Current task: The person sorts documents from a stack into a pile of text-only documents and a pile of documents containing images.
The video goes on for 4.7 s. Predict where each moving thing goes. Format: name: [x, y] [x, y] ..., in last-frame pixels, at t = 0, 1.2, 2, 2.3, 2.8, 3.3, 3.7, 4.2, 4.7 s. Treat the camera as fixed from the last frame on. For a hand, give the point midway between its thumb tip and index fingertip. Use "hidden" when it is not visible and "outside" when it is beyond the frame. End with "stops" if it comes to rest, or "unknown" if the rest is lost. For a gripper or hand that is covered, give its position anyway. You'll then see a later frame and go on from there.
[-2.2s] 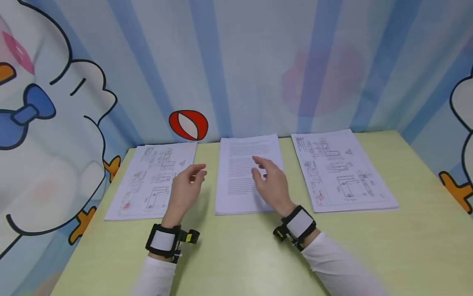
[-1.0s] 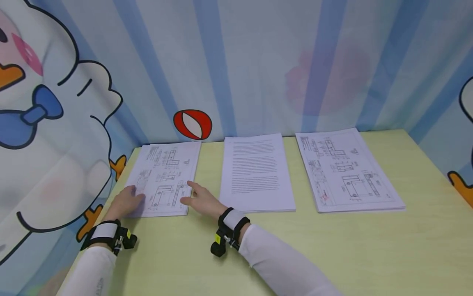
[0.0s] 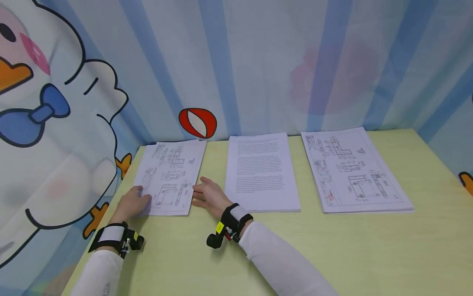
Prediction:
technical drawing sheet with red stamp: [169, 177] [195, 161] [242, 141] [269, 139] [318, 132] [345, 150] [351, 164] [351, 170] [352, 169]
left hand: [151, 188] [167, 175] [221, 162] [243, 161] [285, 167] [309, 177] [318, 188] [319, 189] [320, 191]
right hand: [200, 179] [220, 172] [270, 158] [296, 153] [348, 148] [374, 156] [379, 166] [381, 170] [375, 169]

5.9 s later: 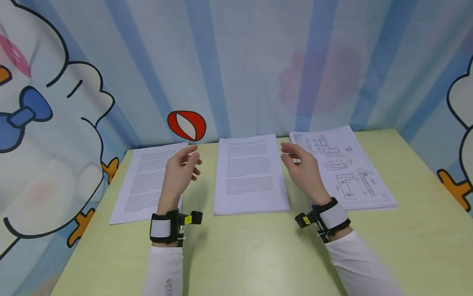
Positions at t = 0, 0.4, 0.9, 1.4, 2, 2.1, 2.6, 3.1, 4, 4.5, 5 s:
text-only sheet: [152, 181] [152, 181] [152, 181] [152, 181] [152, 181] [155, 181] [159, 180] [167, 179] [174, 178] [166, 170] [170, 153]
left hand: [201, 151] [171, 165] [142, 175] [141, 187] [144, 186] [143, 187] [146, 190] [152, 191] [157, 189] [144, 181] [151, 165]
right hand: [278, 150] [242, 156] [210, 166] [191, 180] [189, 180] [189, 181] [192, 180] [197, 176] [198, 182] [195, 179] [203, 164]

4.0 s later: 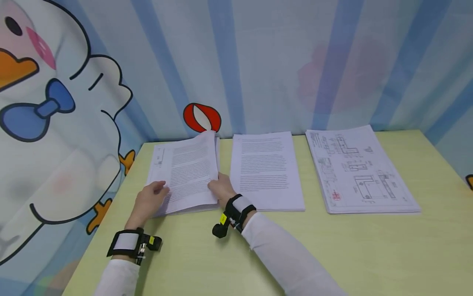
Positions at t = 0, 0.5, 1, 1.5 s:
text-only sheet: [188, 173] [181, 165] [186, 148] hidden
left hand: [171, 182] [159, 174] [167, 160] unknown
right hand: [211, 178] [208, 175] [217, 160] unknown

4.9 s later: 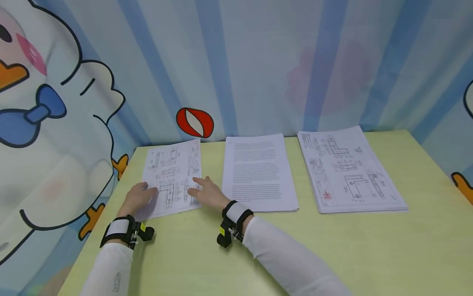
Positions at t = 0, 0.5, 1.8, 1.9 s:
technical drawing sheet without stamp: [170, 178] [176, 175] [194, 164] hidden
left hand: [156, 184] [160, 183] [173, 176] unknown
right hand: [194, 181] [195, 178] [217, 169] unknown

